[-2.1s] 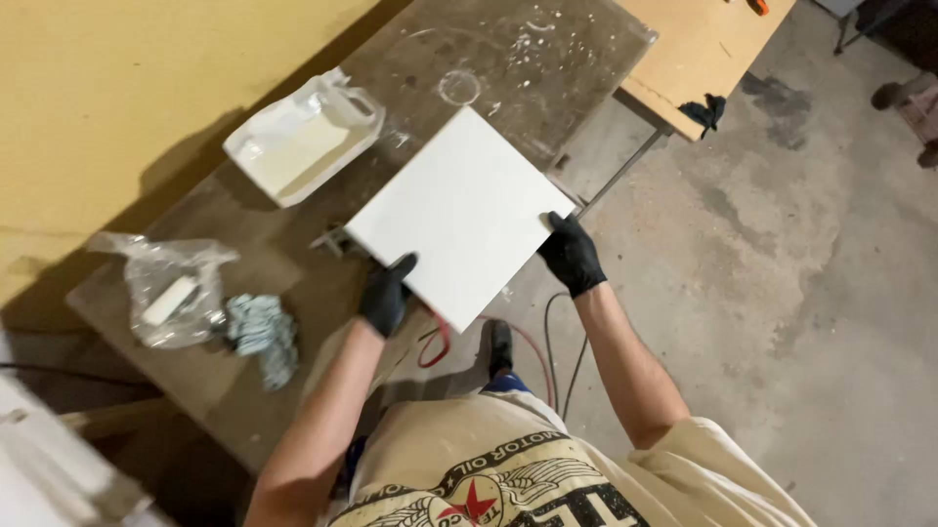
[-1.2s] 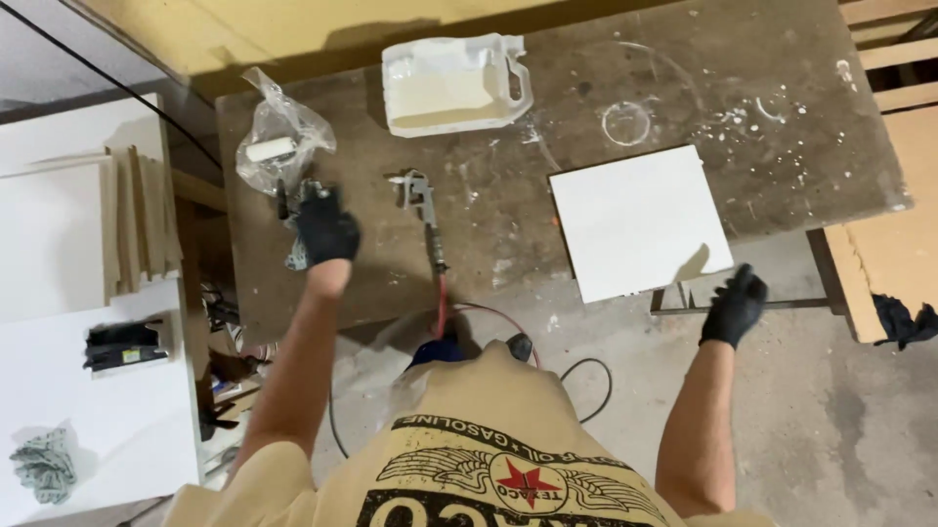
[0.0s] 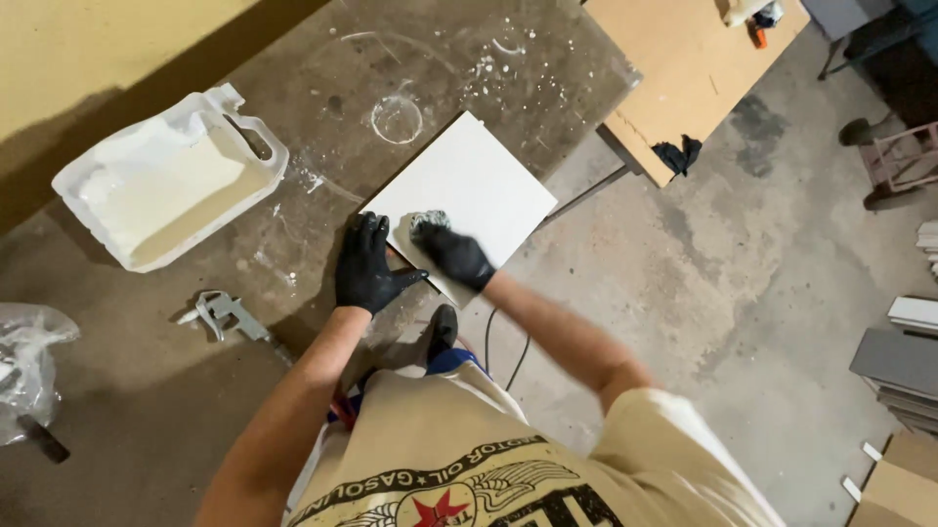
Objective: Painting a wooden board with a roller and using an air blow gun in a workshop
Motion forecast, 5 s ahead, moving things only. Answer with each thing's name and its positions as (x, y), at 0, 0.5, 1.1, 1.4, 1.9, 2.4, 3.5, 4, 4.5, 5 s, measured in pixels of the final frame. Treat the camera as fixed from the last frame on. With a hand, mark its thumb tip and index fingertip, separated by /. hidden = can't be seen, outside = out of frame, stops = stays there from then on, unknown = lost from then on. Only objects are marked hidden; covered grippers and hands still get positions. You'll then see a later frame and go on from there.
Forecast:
blue-green striped cloth rag: (428, 227) (476, 118) (454, 201) (452, 251) (525, 206) (453, 131) (503, 210) (404, 213) (388, 228) (542, 199)
left hand: (424, 272)/(385, 218) (406, 265)/(388, 220) (425, 274)/(390, 218) (427, 274)/(391, 217) (425, 274)/(390, 217) (425, 276)/(389, 218) (424, 269)/(394, 217) (458, 174)/(454, 161) (466, 165)/(459, 153) (442, 165)/(460, 161)
right hand: (430, 251)/(422, 242) (470, 135)/(471, 115) (457, 229)/(450, 212) (452, 284)/(444, 265) (521, 216)/(527, 196) (438, 159)/(434, 146) (479, 238)/(477, 224) (412, 217)/(407, 205) (375, 224)/(375, 209) (518, 209)/(521, 198)

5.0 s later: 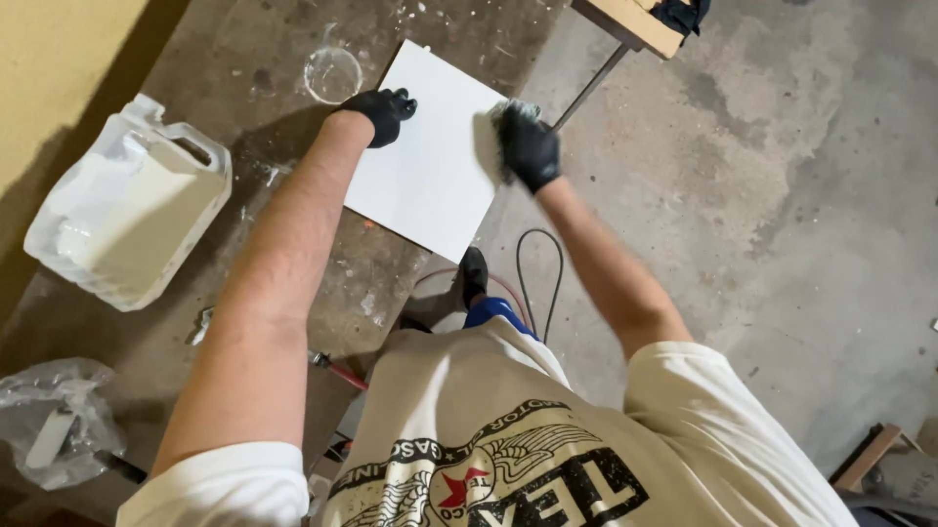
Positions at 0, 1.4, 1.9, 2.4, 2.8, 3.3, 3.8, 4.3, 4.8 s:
blue-green striped cloth rag: (514, 120) (415, 221) (226, 429) (190, 442) stops
metal air blow gun with red hose: (204, 326) (204, 326) (237, 341) (387, 320) (494, 236) (500, 179) (505, 139) (553, 146) (514, 136)
left hand: (394, 114)/(415, 103) (345, 173)/(338, 147) (197, 424)/(167, 422) (367, 307)/(356, 292) (444, 191)/(417, 148) (441, 155)/(395, 107) (457, 106)/(429, 55) (518, 129)/(498, 79) (473, 115)/(439, 64)
right hand: (493, 138)/(495, 124) (411, 237)/(395, 206) (273, 362)/(272, 312) (408, 304)/(393, 309) (487, 238)/(496, 221) (488, 189)/(499, 176) (495, 149)/(506, 142) (536, 159)/(550, 154) (501, 147)/(512, 140)

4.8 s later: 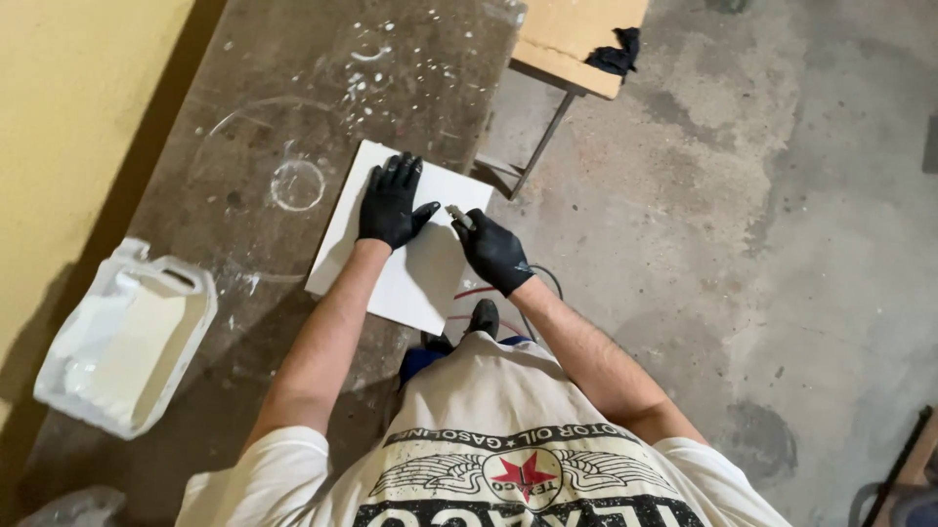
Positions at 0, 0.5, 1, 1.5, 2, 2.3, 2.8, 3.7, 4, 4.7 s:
white square wooden board: (402, 236) (402, 236) (402, 236) (400, 200) stops
metal air blow gun with red hose: (462, 220) (422, 289) (480, 287) (498, 250) (466, 178) (442, 192) (487, 246) (412, 259) (306, 331) (228, 425)
left hand: (432, 194)/(394, 154) (387, 268)/(345, 238) (453, 304)/(438, 260) (479, 245)/(470, 199) (416, 151)/(383, 117) (405, 226)/(366, 186) (471, 257)/(459, 216) (437, 328)/(426, 306) (386, 392)/(371, 380) (207, 496)/(224, 501)
right hand: (457, 224)/(467, 215) (419, 295)/(426, 281) (473, 297)/(483, 286) (490, 257)/(501, 248) (456, 182)/(469, 171) (435, 204)/(443, 194) (482, 250)/(494, 234) (422, 278)/(402, 257) (383, 304)/(363, 280) (327, 408)/(324, 396)

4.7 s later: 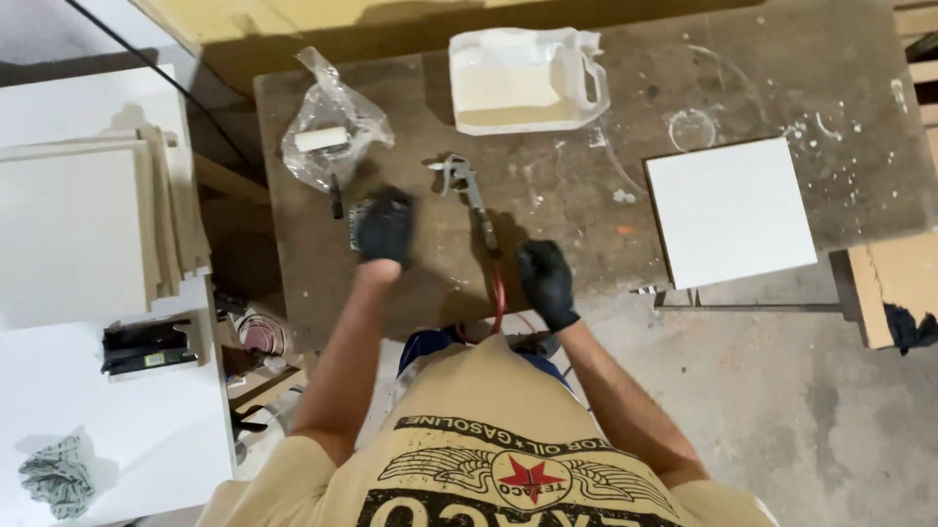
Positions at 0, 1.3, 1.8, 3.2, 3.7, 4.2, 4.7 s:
small paint roller: (325, 149) (517, 61) (496, 64) stops
left hand: (405, 198)/(399, 213) (458, 117)/(436, 77) (465, 122)/(451, 76) stops
right hand: (520, 251)/(527, 243) (526, 96)/(530, 82) (506, 92)/(509, 77) stops

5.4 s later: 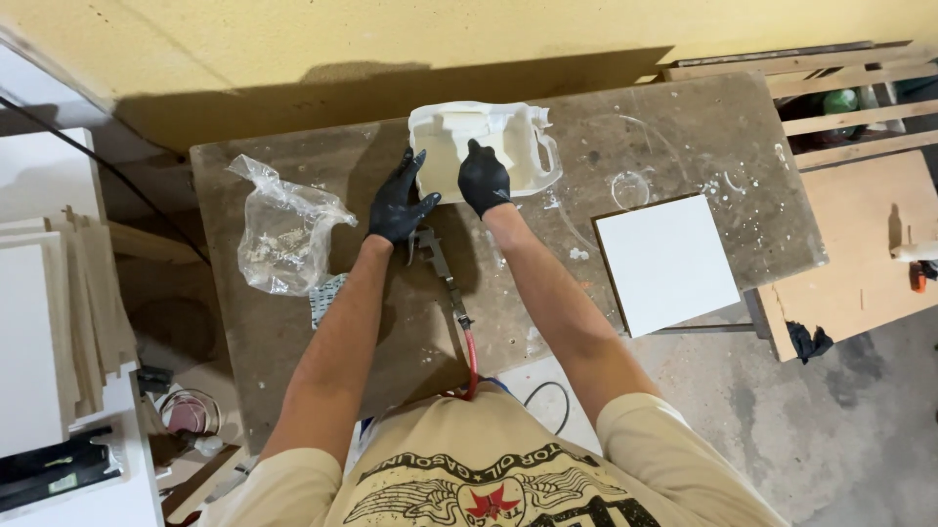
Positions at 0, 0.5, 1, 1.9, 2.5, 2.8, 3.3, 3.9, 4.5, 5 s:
small paint roller: (462, 130) (516, 164) (616, 273) (686, 238) (673, 225) (639, 248) (703, 253) (712, 267) (721, 276) (675, 292)
left hand: (438, 196)/(422, 153) (444, 193)/(420, 151) (546, 299)/(556, 271) (658, 250)/(670, 246) (646, 246)/(657, 238) (624, 256)/(625, 252) (682, 267)/(685, 260) (688, 282)/(692, 273) (695, 288)/(702, 281) (658, 307)/(662, 297)
right hand: (475, 159)/(477, 142) (526, 207)/(523, 204) (611, 315)/(612, 303) (659, 359)/(651, 355) (708, 350)/(697, 343) (677, 364)/(669, 363) (705, 358)/(693, 359) (689, 367)/(678, 370) (685, 379)/(677, 373) (686, 382)/(678, 376)

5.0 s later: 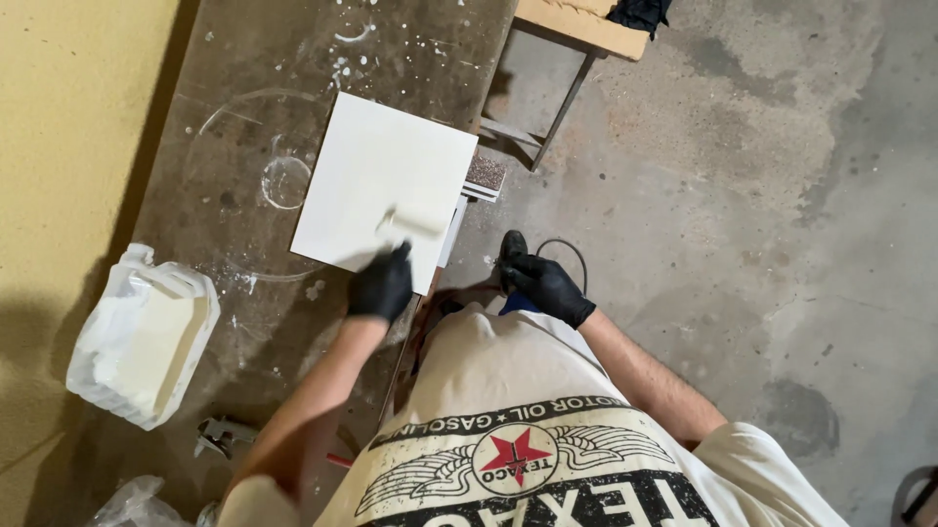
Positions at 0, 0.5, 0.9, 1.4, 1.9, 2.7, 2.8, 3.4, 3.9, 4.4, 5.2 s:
small paint roller: (409, 227) (396, 266) (442, 160) (411, 228) (449, 207) (347, 127) (360, 132) (400, 125) (346, 103) (350, 103) (466, 140)
left hand: (406, 262)/(409, 240) (388, 304)/(393, 283) (437, 200)/(441, 181) (410, 268)/(412, 245) (466, 269)/(451, 232) (246, 223)/(263, 229) (240, 224)/(263, 234) (249, 228)/(263, 219) stops
right hand: (506, 273)/(505, 264) (503, 274)/(503, 264) (514, 270)/(513, 261) (504, 272)/(504, 263) (450, 247)/(454, 241) (388, 141)/(384, 131) (399, 140)/(392, 132) (437, 135)/(433, 127) (388, 114)/(382, 105) (390, 114)/(382, 104) (504, 155)/(495, 149)

